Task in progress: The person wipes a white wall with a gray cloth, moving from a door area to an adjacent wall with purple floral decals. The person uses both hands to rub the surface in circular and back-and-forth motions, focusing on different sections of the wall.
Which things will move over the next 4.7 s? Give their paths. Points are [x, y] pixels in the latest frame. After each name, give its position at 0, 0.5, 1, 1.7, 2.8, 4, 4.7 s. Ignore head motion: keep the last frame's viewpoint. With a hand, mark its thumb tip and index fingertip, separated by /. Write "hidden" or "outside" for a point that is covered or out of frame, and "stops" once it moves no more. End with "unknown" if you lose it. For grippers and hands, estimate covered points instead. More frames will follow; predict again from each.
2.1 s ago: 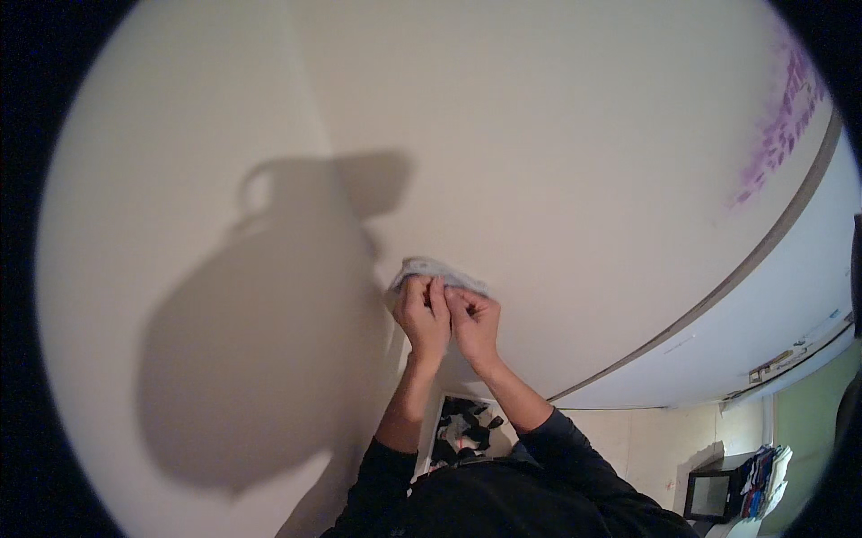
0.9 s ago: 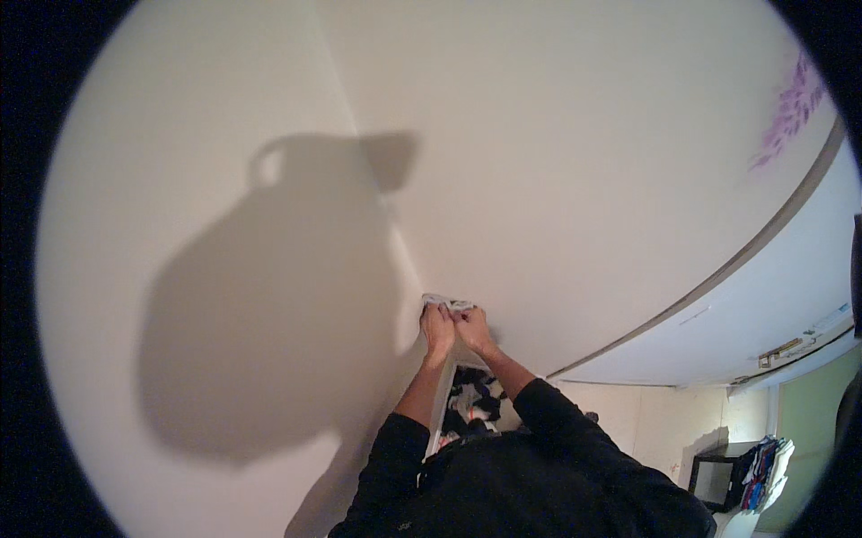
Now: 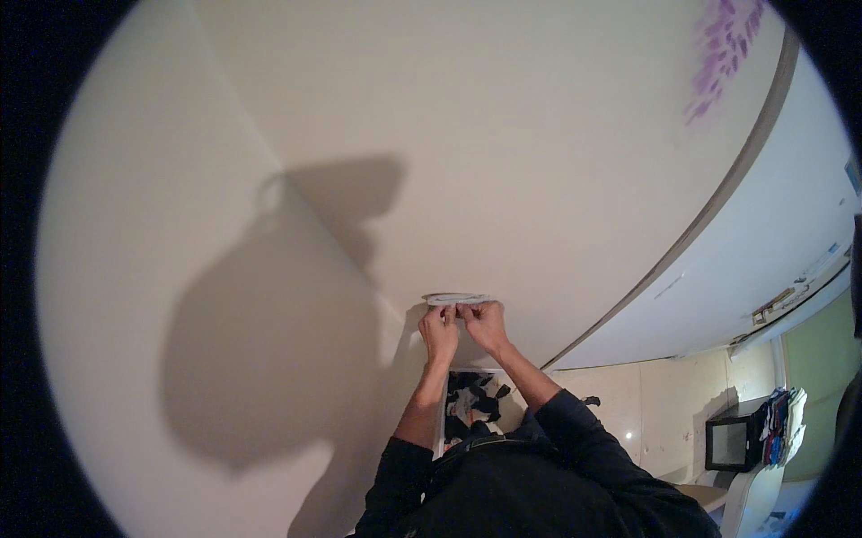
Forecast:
gray cloth: [457, 300] [489, 271] [534, 229] [551, 282] [656, 217] [549, 317] [519, 319]
left hand: [453, 301]/[454, 304] [480, 274]/[481, 284] [519, 237]/[516, 258] [544, 286]/[538, 297] [657, 230]/[644, 238] [542, 317]/[537, 322] [512, 317]/[510, 324]
right hand: [464, 303]/[464, 309] [498, 275]/[498, 289] [540, 240]/[537, 257] [556, 285]/[553, 295] [664, 232]/[669, 237] [552, 318]/[549, 322] [531, 318]/[525, 326]

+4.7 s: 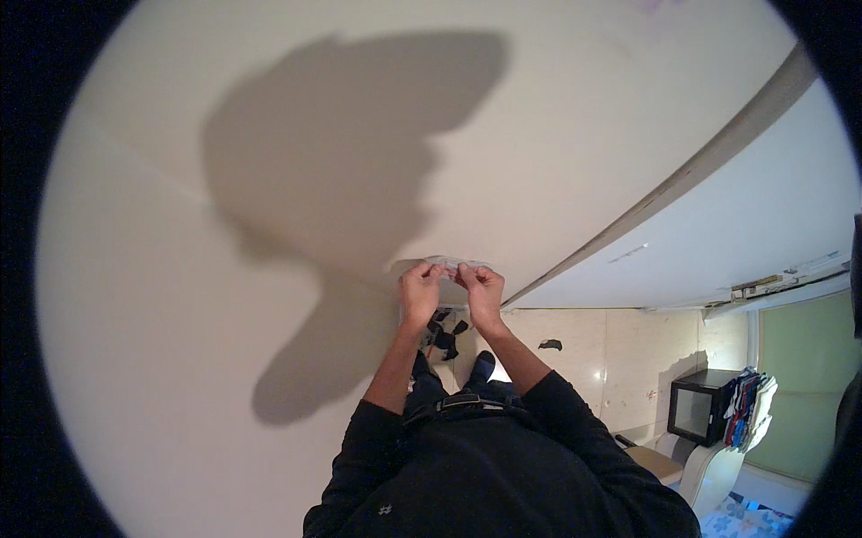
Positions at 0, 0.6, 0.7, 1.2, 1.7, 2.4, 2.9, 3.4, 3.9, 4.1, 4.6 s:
gray cloth: [453, 265] [413, 267] [428, 270] [386, 266] [340, 257] [243, 184] [316, 45] [626, 112] [548, 233] [529, 257] [535, 150]
left hand: [445, 263]/[443, 270] [404, 267]/[406, 273] [417, 270]/[418, 275] [376, 266]/[377, 273] [332, 259]/[335, 264] [239, 190]/[248, 194] [334, 59]/[310, 44] [652, 153]/[661, 116] [567, 255]/[580, 235] [548, 270]/[555, 257] [561, 171]/[558, 145]
right hand: [466, 265]/[460, 273] [422, 266]/[421, 275] [436, 267]/[434, 277] [389, 267]/[393, 275] [340, 260]/[344, 272] [258, 202]/[253, 194] [385, 113]/[373, 74] [650, 188]/[642, 155] [565, 257]/[557, 249] [546, 265]/[539, 261] [559, 191]/[545, 180]

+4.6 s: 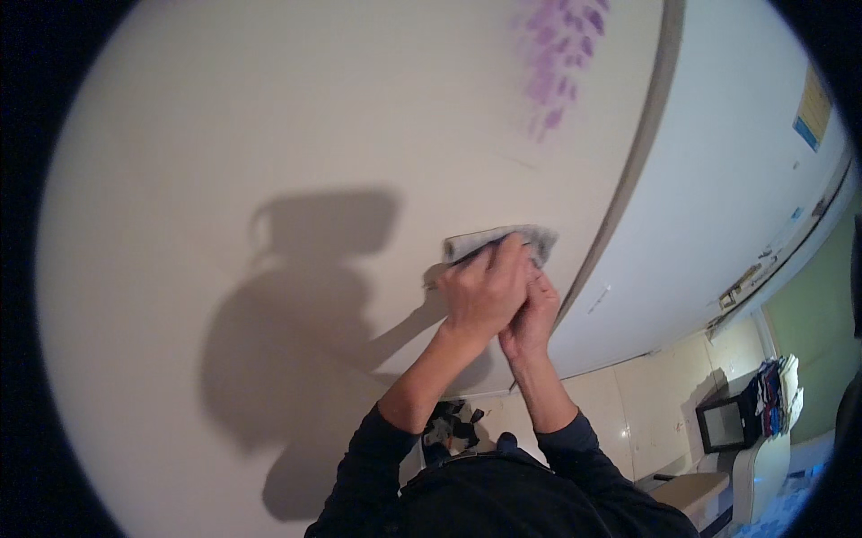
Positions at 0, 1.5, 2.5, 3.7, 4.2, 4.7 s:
gray cloth: [498, 241] [523, 296] [395, 342] [521, 338] [514, 355] [405, 371]
left hand: [518, 251]/[511, 233] [527, 299]/[518, 304] [394, 343]/[390, 348] [526, 343]/[525, 344] [527, 357]/[524, 359] [406, 370]/[403, 375]
right hand: [524, 266]/[512, 261] [543, 304]/[523, 303] [407, 354]/[403, 361] [532, 343]/[524, 345] [525, 359]/[520, 357] [414, 375]/[410, 371]

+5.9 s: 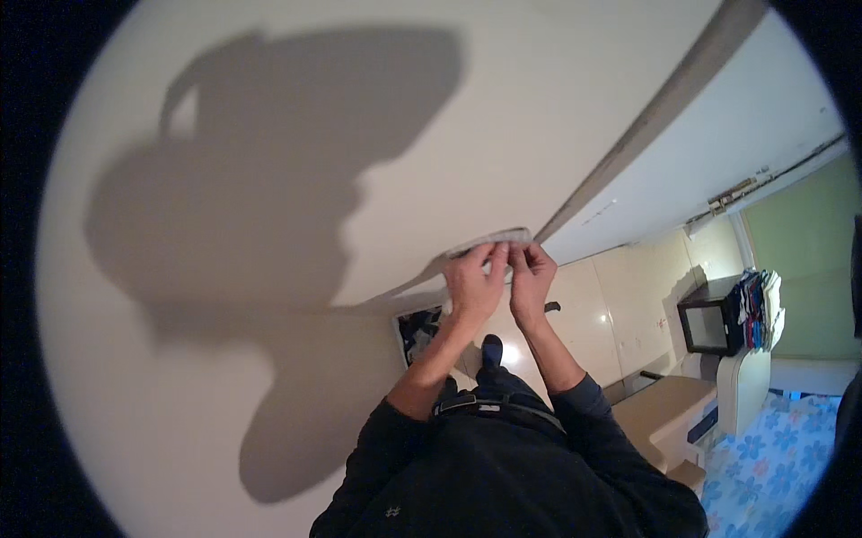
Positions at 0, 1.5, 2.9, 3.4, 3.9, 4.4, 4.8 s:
gray cloth: [496, 239] [497, 251] [489, 254] [487, 260] [481, 257] [430, 257] [394, 273]
left hand: [501, 246]/[497, 246] [478, 257]/[480, 259] [407, 272]/[406, 268] [398, 279]/[399, 279] [396, 283]/[396, 285] [362, 286]/[358, 286] [357, 299]/[348, 296]
right hand: [512, 245]/[503, 250] [489, 262]/[513, 245] [474, 255]/[489, 251] [465, 262]/[481, 251] [455, 254]/[472, 248] [401, 263]/[406, 252] [373, 280]/[370, 271]

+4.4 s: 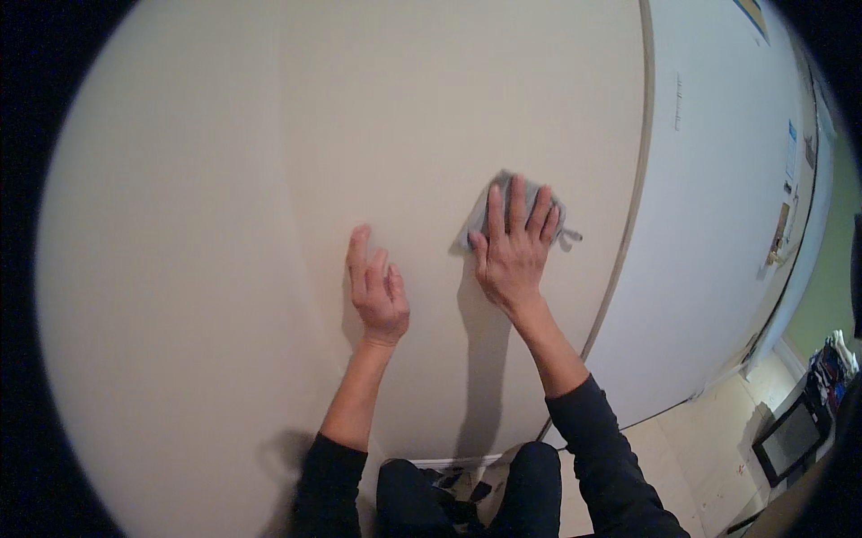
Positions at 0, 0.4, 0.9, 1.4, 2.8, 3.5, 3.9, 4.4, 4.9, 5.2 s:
gray cloth: [512, 215] [451, 239] [386, 238] [341, 278] [385, 228] [459, 297] [494, 256] [461, 274] [512, 283] [541, 243]
left hand: [391, 265]/[387, 250] [375, 276]/[364, 259] [349, 298]/[335, 284] [331, 323]/[305, 304] [351, 336]/[337, 319] [358, 335]/[343, 313] [373, 328]/[364, 309] [397, 308]/[392, 289] [426, 290]/[427, 273] [426, 289]/[430, 274]
right hand: [465, 232]/[483, 185] [411, 260]/[421, 212] [352, 262]/[349, 214] [323, 307]/[312, 271] [356, 256]/[362, 206] [414, 310]/[430, 271] [442, 276]/[471, 233] [412, 292]/[431, 249] [465, 291]/[487, 253] [494, 257]/[525, 216]

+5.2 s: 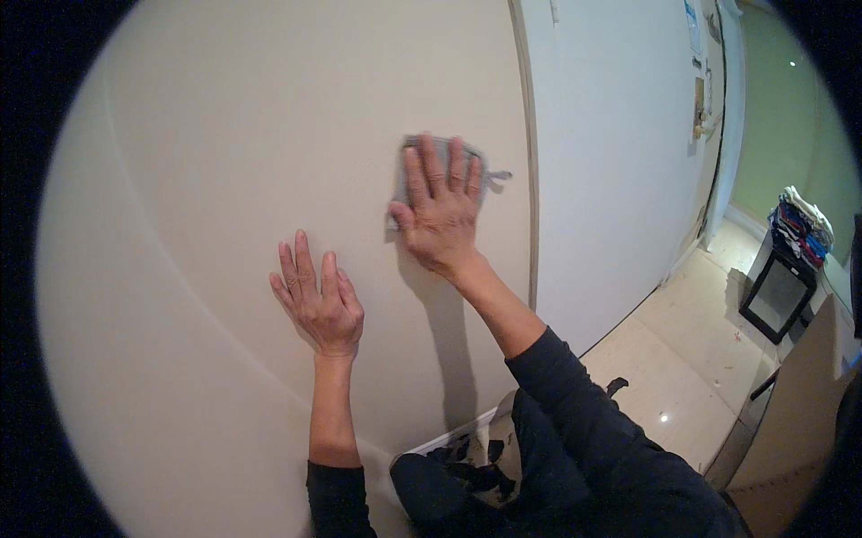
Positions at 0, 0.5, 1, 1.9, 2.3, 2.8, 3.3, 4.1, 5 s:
gray cloth: [438, 176] [429, 193] [462, 165] [504, 230] [508, 260] [496, 262] [461, 269] [370, 253] [352, 270]
left hand: [337, 272]/[335, 254] [347, 273]/[347, 256] [348, 280]/[349, 264] [348, 254]/[349, 237] [352, 262]/[354, 246] [351, 276]/[353, 261] [366, 286]/[362, 270] [423, 295]/[420, 279] [399, 307]/[398, 295]
right hand: [393, 210]/[410, 154] [390, 229]/[394, 175] [414, 192]/[427, 138] [476, 242]/[495, 203] [481, 271]/[495, 236] [463, 283]/[469, 246] [432, 291]/[431, 254] unknown

